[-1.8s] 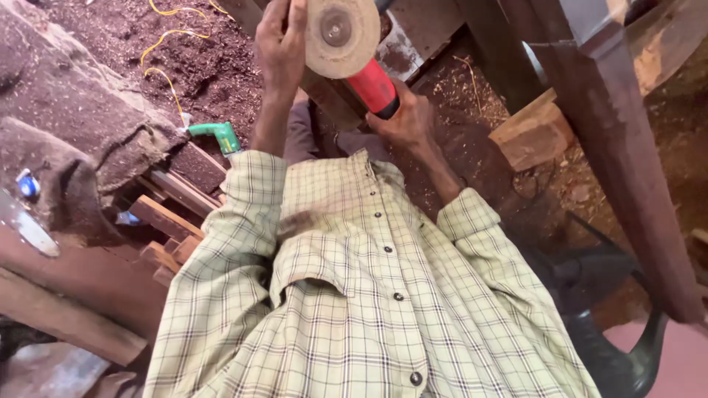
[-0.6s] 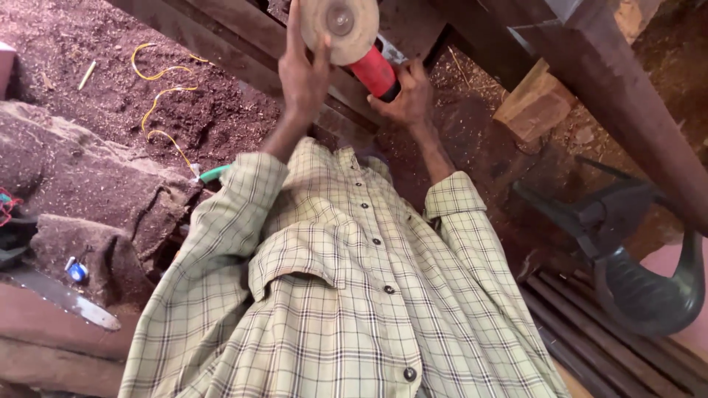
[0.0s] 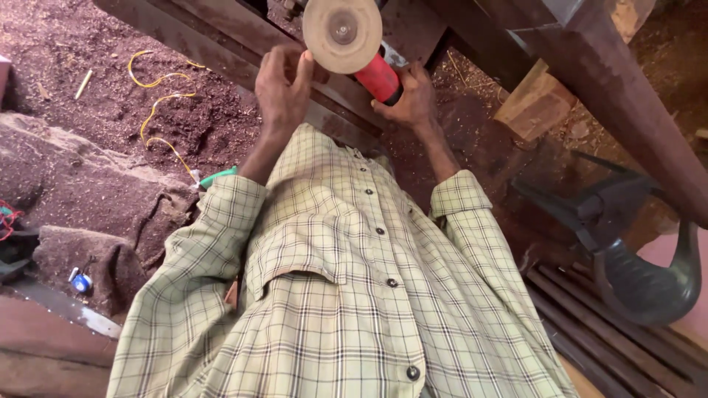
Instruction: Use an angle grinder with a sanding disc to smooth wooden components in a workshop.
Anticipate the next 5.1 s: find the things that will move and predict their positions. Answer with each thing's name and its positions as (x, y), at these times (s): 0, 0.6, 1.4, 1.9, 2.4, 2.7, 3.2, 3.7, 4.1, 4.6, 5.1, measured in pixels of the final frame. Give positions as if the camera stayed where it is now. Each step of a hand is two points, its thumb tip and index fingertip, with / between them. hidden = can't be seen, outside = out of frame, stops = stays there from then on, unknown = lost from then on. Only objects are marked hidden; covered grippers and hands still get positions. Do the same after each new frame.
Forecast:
red and black angle grinder: (372, 73) (377, 70) (384, 82) (386, 79) (376, 89) (381, 90) (381, 102) (374, 93) (380, 96) stops
worn tan sanding disc: (342, 31) (360, 33) (365, 38) (367, 34) (354, 28) (352, 38) (355, 33) (357, 35) stops
small metal lock nut: (343, 30) (360, 34) (365, 41) (367, 38) hidden hidden hidden (352, 33) (363, 41) stops
left hand: (307, 58)/(295, 52) (336, 34)/(342, 34) (355, 55)/(345, 45) (352, 50)/(342, 44) (341, 57)/(332, 50) (342, 64)/(334, 48) (349, 64)/(335, 59) (350, 56)/(336, 43) (349, 54)/(337, 43) (350, 55)/(338, 46) (353, 58)/(338, 45)
right hand: (375, 104)/(395, 70) (365, 70)/(393, 30) (365, 91)/(394, 60) (368, 93)/(390, 59) (314, 57)/outside (317, 82)/(325, 3) (300, 47)/outside (334, 48)/(349, 56) (349, 53)/(372, 33) (364, 21)/outside (351, 46)/(372, 26)

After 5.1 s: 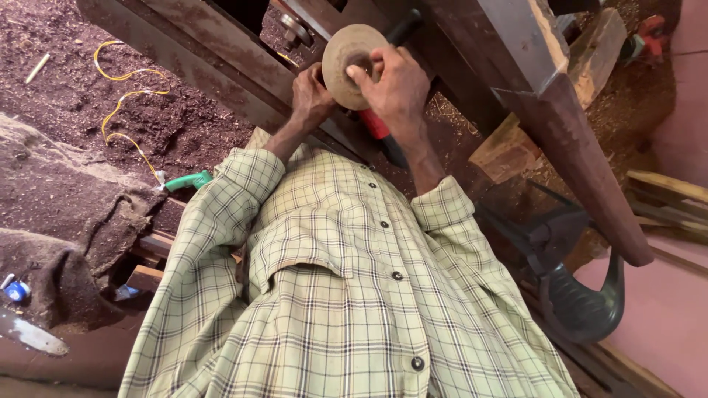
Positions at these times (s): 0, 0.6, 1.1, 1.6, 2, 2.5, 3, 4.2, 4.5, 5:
right hand: (352, 73)/(373, 58) (348, 68)/(367, 53) (353, 75)/(357, 60) (349, 76)/(358, 58) (355, 74)/(356, 58) (348, 77)/(356, 58) (346, 78)/(364, 55) (322, 108)/(342, 77) (333, 97)/(343, 74) (366, 50)/(385, 30)

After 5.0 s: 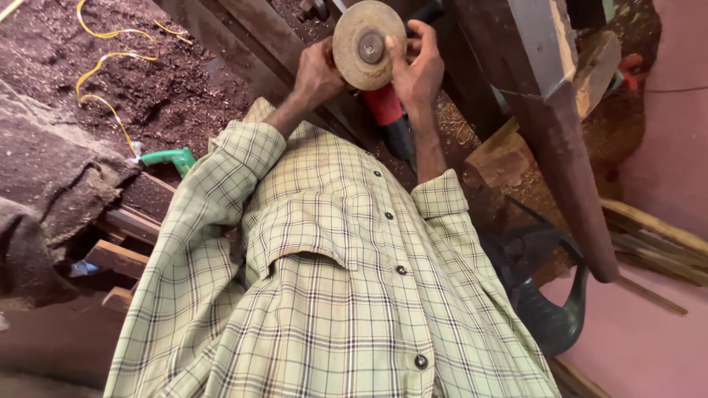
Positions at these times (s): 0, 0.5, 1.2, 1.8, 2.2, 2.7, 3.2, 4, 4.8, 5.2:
left hand: (359, 69)/(349, 41) (331, 42)/(335, 12) (344, 44)/(343, 13) (343, 44)/(342, 14) (343, 45)/(343, 16) (345, 44)/(344, 15) (346, 42)/(346, 12) (344, 42)/(345, 11) (342, 44)/(340, 15) (341, 47)/(341, 17)
right hand: (389, 38)/(410, 21) (394, 42)/(420, 26) (364, 53)/(384, 35) (364, 47)/(367, 32) (368, 50)/(374, 26) (365, 51)/(369, 32) (365, 42)/(390, 22) (368, 47)/(379, 24) (365, 52)/(368, 26) (369, 51)/(367, 33)

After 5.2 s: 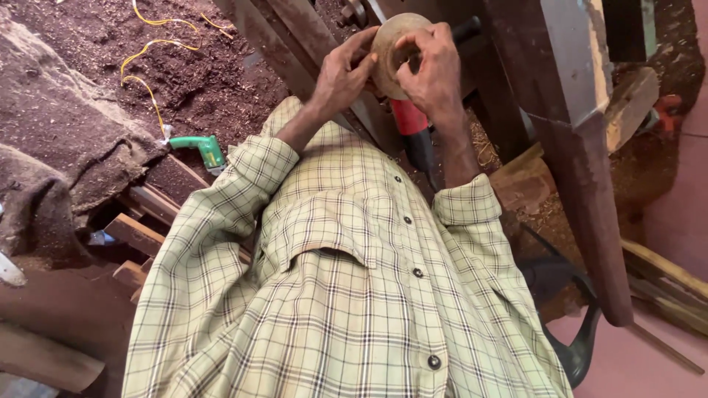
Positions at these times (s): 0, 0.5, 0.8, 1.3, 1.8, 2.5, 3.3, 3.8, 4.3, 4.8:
worn tan sanding disc: (405, 55) (408, 55) (405, 59) (401, 58) (406, 56) (406, 55) (400, 53) (412, 63) (432, 104) (402, 58)
small metal lock nut: (410, 59) (417, 55) (411, 63) (410, 58) (410, 63) (414, 57) (438, 85) (455, 105) (446, 150) (445, 90)
left hand: (375, 55)/(378, 27) (379, 54)/(379, 25) (381, 55)/(380, 28) (379, 58)/(378, 28) (377, 58)/(378, 29) (377, 58)/(380, 28) (362, 53)/(363, 20) (365, 54)/(374, 23) stops
right hand: (401, 62)/(401, 45) (398, 53)/(420, 39) (397, 69)/(403, 46) (399, 58)/(414, 43) (403, 72)/(407, 46) (410, 67)/(413, 42) (423, 68)/(440, 51) (440, 83)/(449, 73) (455, 127)/(456, 120) (427, 68)/(433, 69)

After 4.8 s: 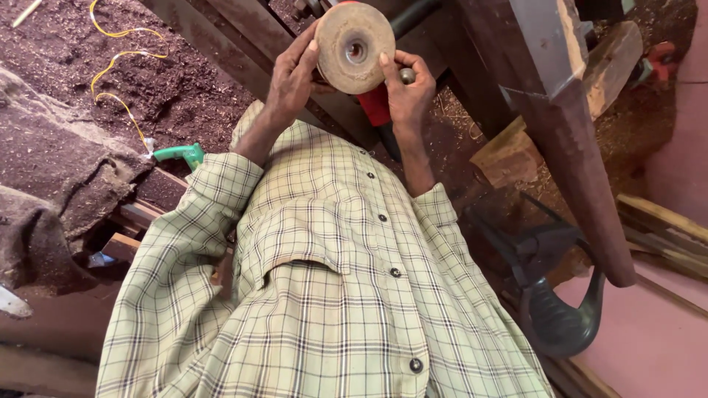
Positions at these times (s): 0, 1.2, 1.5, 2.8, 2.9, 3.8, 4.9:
red and black angle grinder: (374, 104) (375, 105) (376, 104) (379, 122) (382, 122) (370, 119) (372, 124)
worn tan sanding disc: (355, 49) (370, 48) (372, 48) (377, 70) (381, 71) (376, 74) (374, 71)
small metal lock nut: (407, 75) hidden hidden hidden hidden (392, 90) (376, 74)
left hand: (313, 44)/(322, 19) (346, 47)/(346, 18) (350, 49)/(337, 9) (359, 77)/(349, 25) (372, 99)/(360, 12) (368, 104)/(372, 20) (356, 101)/(367, 19)
right hand: (384, 55)/(391, 54) (362, 134)/(392, 116) (357, 126)/(397, 100) (401, 90)/(397, 89) (403, 90)/(398, 89) (378, 90)/(404, 61) (364, 85)/(388, 63)

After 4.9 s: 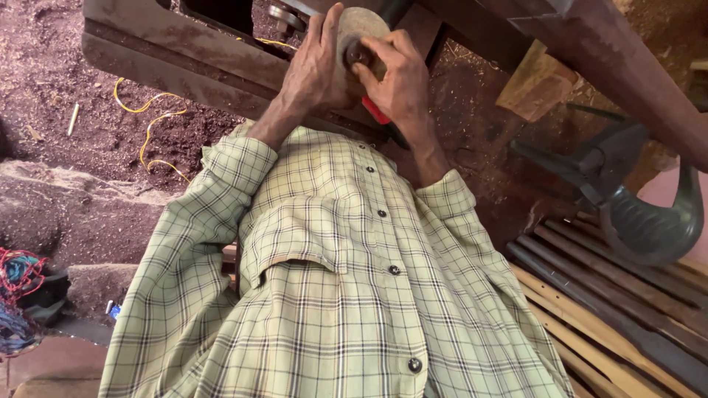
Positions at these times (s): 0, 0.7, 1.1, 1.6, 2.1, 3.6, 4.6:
worn tan sanding disc: (357, 52) (360, 54) (360, 54) (358, 55) (356, 60) (361, 66) (359, 66)
small metal lock nut: (358, 54) (360, 57) (359, 57) (357, 57) (355, 61) (363, 68) (360, 69)
left hand: (351, 89)/(331, 3) (346, 83)/(333, 6) (349, 88)/(334, 5) (358, 95)/(331, 7) (364, 102)/(330, 10) (354, 85)/(348, 74) (352, 83)/(344, 69)
right hand: (350, 70)/(367, 38) (349, 74)/(372, 41) (355, 71)/(382, 70) (374, 58)/(373, 66) (378, 79)/(389, 73) (429, 66)/(416, 67) (385, 98)/(378, 124)

